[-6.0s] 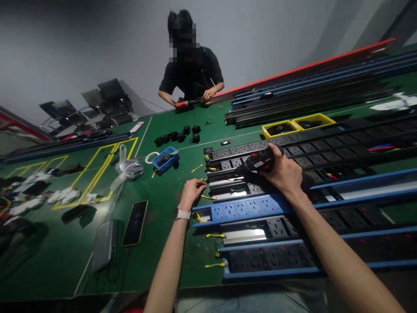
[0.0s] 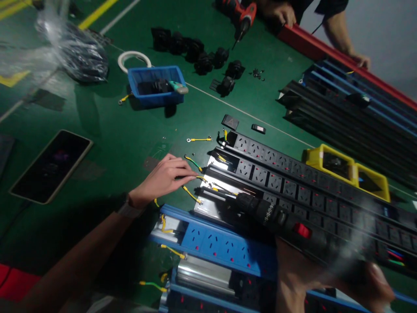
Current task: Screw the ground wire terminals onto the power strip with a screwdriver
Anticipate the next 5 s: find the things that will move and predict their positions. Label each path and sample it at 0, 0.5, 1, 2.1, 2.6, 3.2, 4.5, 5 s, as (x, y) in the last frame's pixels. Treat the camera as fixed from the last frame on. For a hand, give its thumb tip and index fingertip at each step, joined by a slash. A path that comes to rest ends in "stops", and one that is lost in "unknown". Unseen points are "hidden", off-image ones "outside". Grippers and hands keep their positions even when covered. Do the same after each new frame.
black cordless screwdriver: hidden hidden (294, 225) (289, 209) (288, 203) (246, 198) (298, 201) (287, 206)

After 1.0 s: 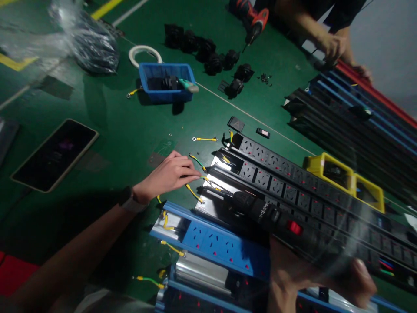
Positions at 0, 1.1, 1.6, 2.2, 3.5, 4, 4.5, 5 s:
black cordless screwdriver: (295, 230) (295, 214) (302, 207) (260, 200) (307, 206) (297, 210) (287, 215) (293, 202)
right hand: (283, 225)/(356, 257) (295, 210)/(317, 204) (287, 199)/(239, 179) (264, 194)/(192, 185) (295, 221)/(297, 163) unknown

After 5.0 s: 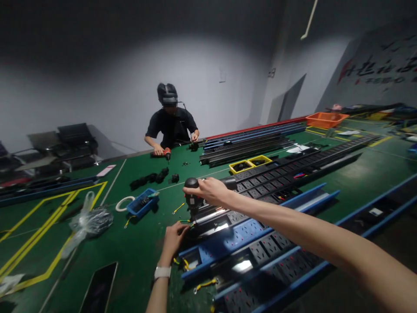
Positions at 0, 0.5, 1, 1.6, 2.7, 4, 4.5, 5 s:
black cordless screwdriver: (196, 190) (198, 188) (198, 190) (188, 195) (198, 192) (190, 188) (196, 189) (196, 189)
left hand: (190, 226)/(191, 227) (188, 224)/(190, 225) (188, 225)/(189, 225) (189, 229)/(187, 227) (201, 176)/(198, 184) (187, 227)/(188, 223) stops
right hand: (204, 190)/(183, 188) (207, 190)/(185, 184) (207, 191)/(185, 184) (195, 200)/(172, 194) unknown

